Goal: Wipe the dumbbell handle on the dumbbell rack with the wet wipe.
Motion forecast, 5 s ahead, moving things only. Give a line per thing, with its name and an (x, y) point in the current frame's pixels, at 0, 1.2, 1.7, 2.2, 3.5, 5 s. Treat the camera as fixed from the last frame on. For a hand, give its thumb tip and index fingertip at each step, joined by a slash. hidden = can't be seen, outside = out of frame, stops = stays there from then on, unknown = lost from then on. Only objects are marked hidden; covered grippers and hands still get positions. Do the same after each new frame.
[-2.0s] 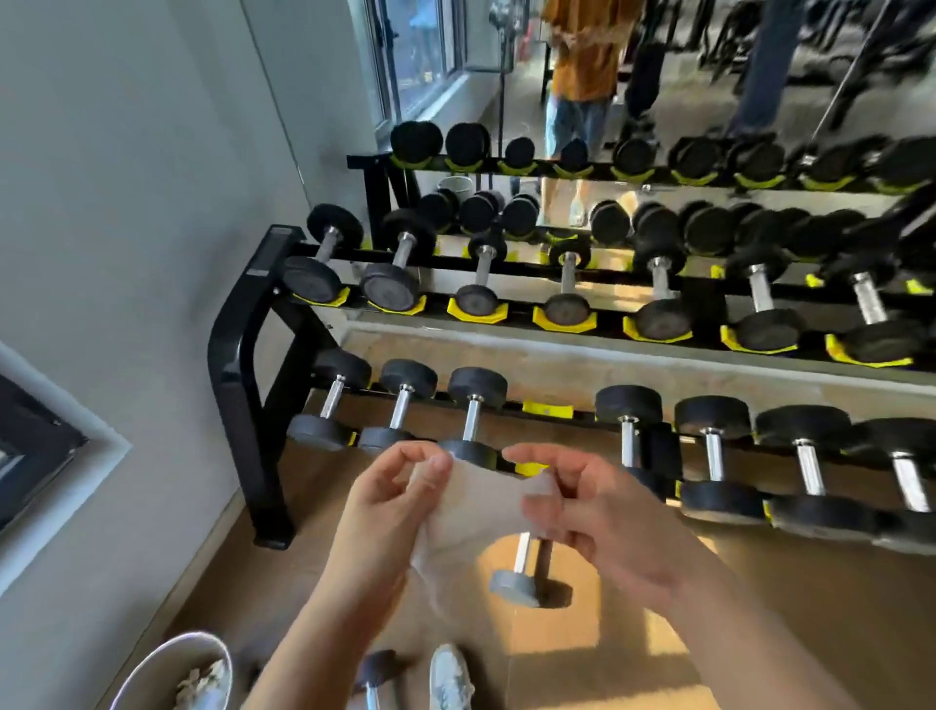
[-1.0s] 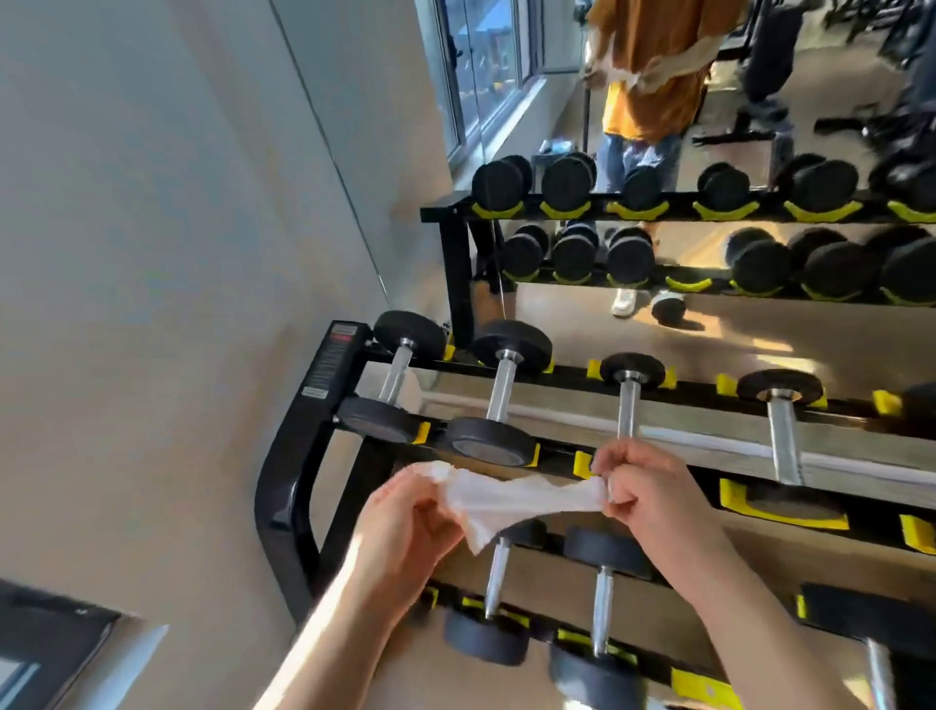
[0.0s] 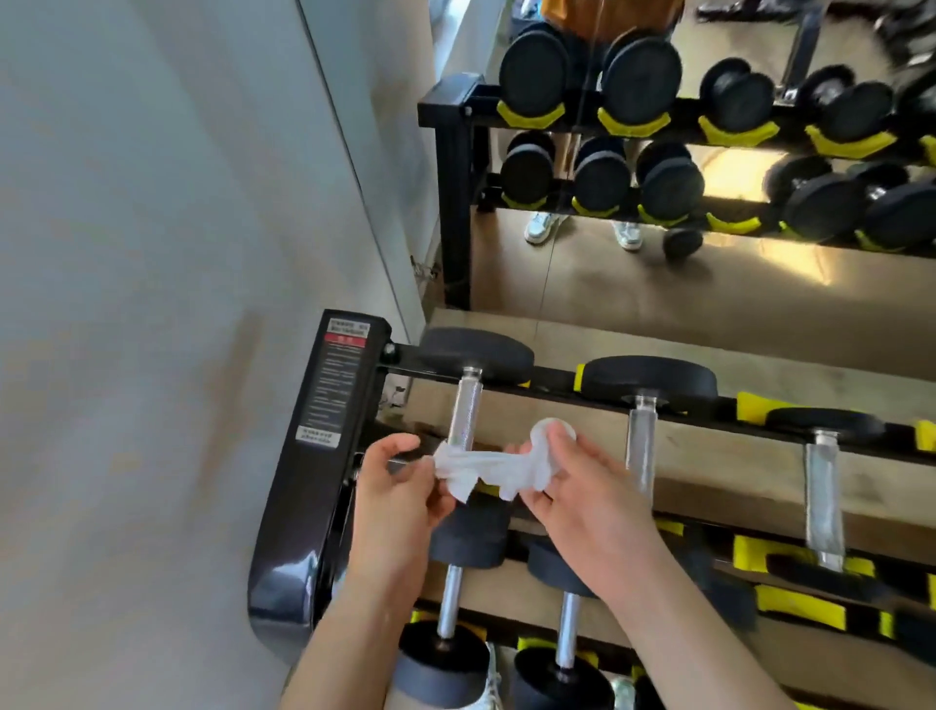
white wet wipe: (497, 467) (471, 377) (462, 394) (445, 449) (445, 447) (469, 392)
left hand: (425, 462)/(424, 441) (470, 381)/(469, 396) (433, 440)/(453, 404) (467, 506)/(412, 459) (469, 579)/(462, 518) (464, 394)/(463, 391)
right hand: (537, 437)/(518, 449) (480, 382)/(475, 383) (447, 434)/(453, 402) (451, 452)/(447, 452) (454, 441)/(451, 439) (483, 394)/(481, 382)

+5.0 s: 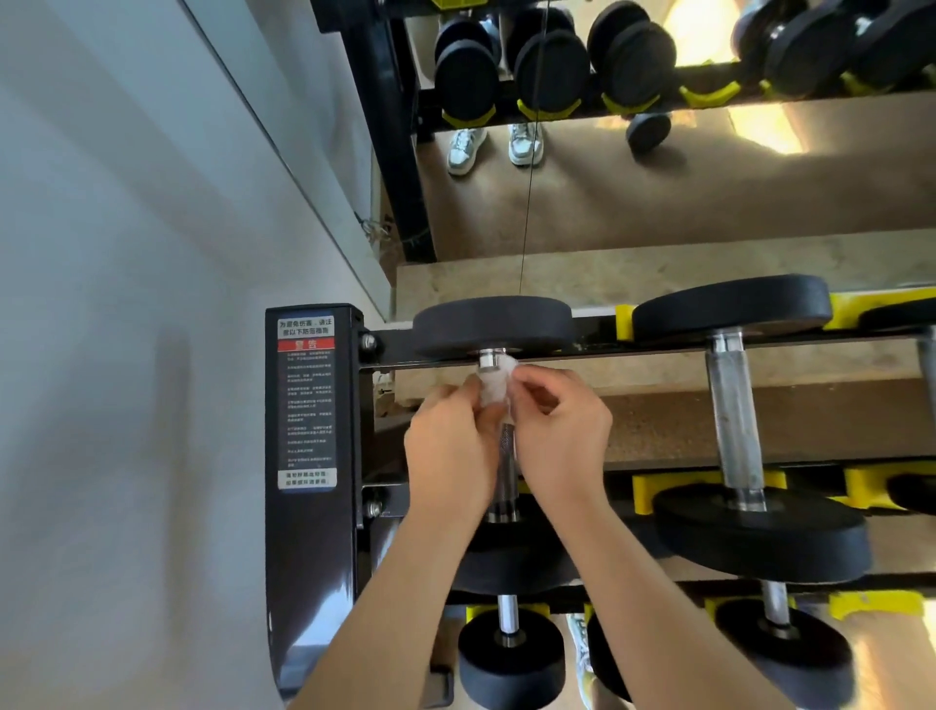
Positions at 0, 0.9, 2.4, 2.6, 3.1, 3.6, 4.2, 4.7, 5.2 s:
white wet wipe: (496, 382) (501, 418) (500, 450) (497, 429) (487, 440) (509, 443) (495, 440) (513, 423) (491, 390)
left hand: (491, 387)/(487, 381) (474, 415)/(481, 413) (563, 585)/(566, 527) (551, 587)/(534, 514) (498, 585)/(502, 528) (487, 432)/(482, 413) (503, 463)/(485, 440) (489, 456)/(512, 405) (477, 374)/(480, 381)
right hand: (516, 381)/(509, 365) (520, 410)/(521, 391) (493, 446)/(497, 446) (492, 419)/(493, 420) (500, 455)/(488, 457) (525, 405)/(515, 409) (511, 447)/(508, 449) (509, 428)/(505, 419) (511, 357)/(501, 351)

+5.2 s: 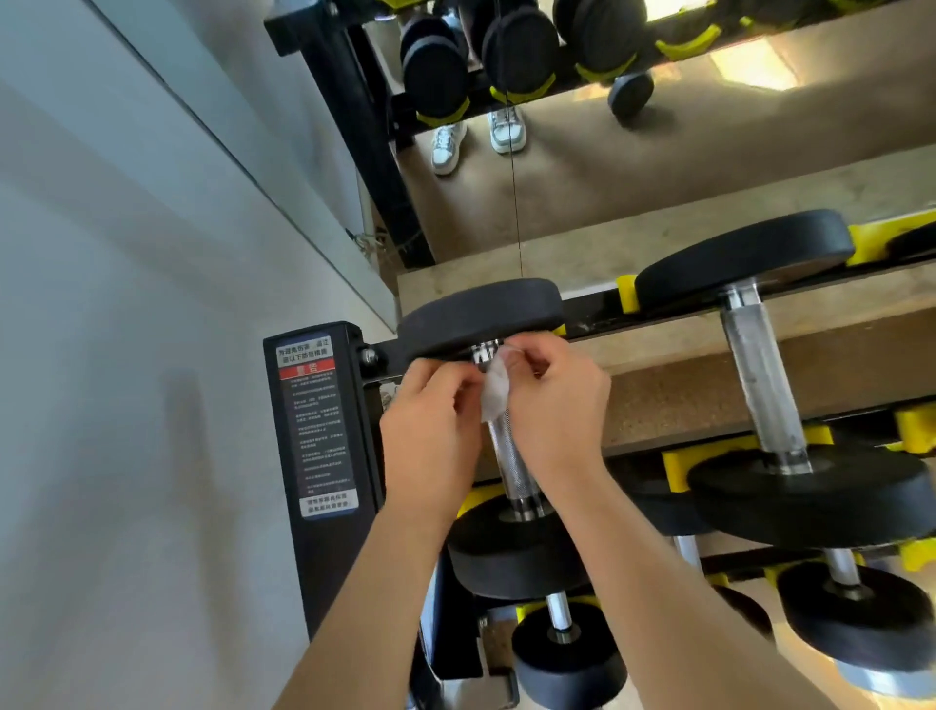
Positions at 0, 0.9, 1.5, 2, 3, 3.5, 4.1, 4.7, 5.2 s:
white wet wipe: (496, 386) (525, 484) (559, 449) (544, 380) (513, 442) (511, 386) (514, 412) (498, 422) (483, 397)
left hand: (478, 372)/(483, 378) (512, 499)/(524, 502) (527, 485)/(568, 447) (458, 338)/(447, 297) (482, 446)/(477, 385) (482, 514)/(495, 472) (493, 534)/(476, 486) (637, 561)/(583, 512) (613, 576)/(566, 523)
right hand: (511, 348)/(500, 344) (527, 500)/(524, 503) (517, 464)/(509, 439) (549, 367)/(538, 349) (518, 433)/(513, 433) (501, 368)/(491, 365) (510, 414)/(491, 400) (505, 421)/(465, 398) (496, 392)/(473, 393)

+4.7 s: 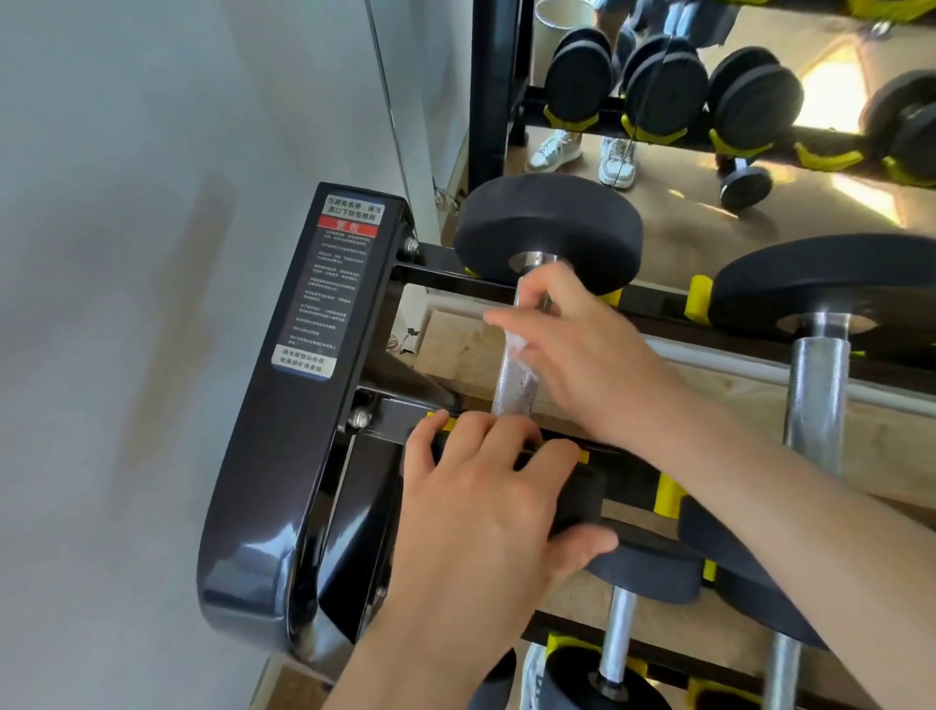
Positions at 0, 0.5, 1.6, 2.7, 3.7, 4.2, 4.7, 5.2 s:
white wet wipe: (518, 343) (516, 306) (521, 319) (534, 316) (495, 388) (472, 382) (536, 314) (547, 298)
left hand: (608, 535)/(569, 462) (580, 527)/(549, 459) (545, 529)/(529, 445) (560, 489)/(550, 443) (521, 476)/(533, 437) (507, 423)/(536, 399) (537, 302)/(531, 301) (531, 254)/(543, 296)
right hand: (525, 344)/(496, 302) (532, 306)/(508, 299) (529, 317)/(512, 312) (553, 296)/(540, 299) (508, 395)/(503, 394) (489, 377)/(484, 387) (543, 314)/(542, 297) (554, 331)/(553, 293)

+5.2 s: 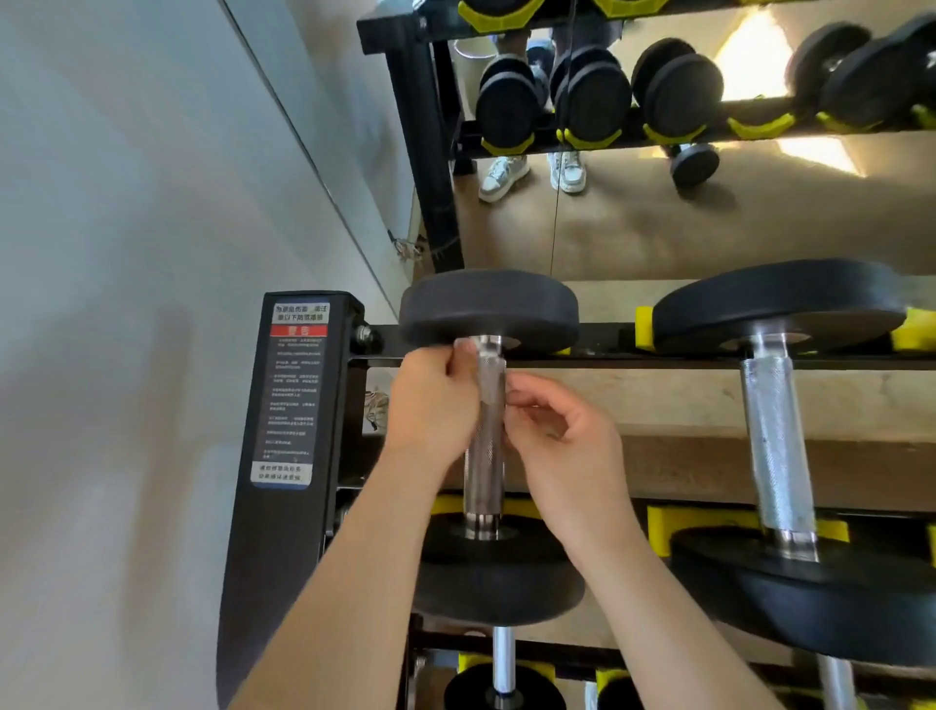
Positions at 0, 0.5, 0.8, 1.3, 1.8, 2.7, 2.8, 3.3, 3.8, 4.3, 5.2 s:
white wet wipe: (491, 375) (496, 354) (513, 354) (510, 364) (520, 390) (473, 522) (495, 531) (461, 487) (455, 449) (447, 486) (466, 407)
black dumbbell with chrome handle: (486, 439) (486, 439) (486, 439) (486, 439) (486, 439) (486, 439) (486, 439) (486, 439) (482, 426) (458, 432) (466, 436)
left hand: (468, 334)/(489, 371) (487, 344)/(493, 357) (505, 395)/(515, 372) (455, 409)/(495, 374) (469, 542)/(513, 516) (476, 579)/(461, 526) (469, 583)/(458, 530) (463, 589)/(457, 532) (532, 591)/(536, 572) (496, 640)/(472, 538) (487, 644)/(488, 536)
right hand: (504, 407)/(494, 371) (513, 413)/(509, 387) (532, 397)/(509, 364) (482, 366)/(489, 351) (519, 371)/(506, 384) (452, 507)/(449, 526) (484, 517)/(481, 545) (453, 508)/(451, 515) (453, 481)/(454, 475) (472, 513)/(427, 524) (490, 398)/(477, 395)

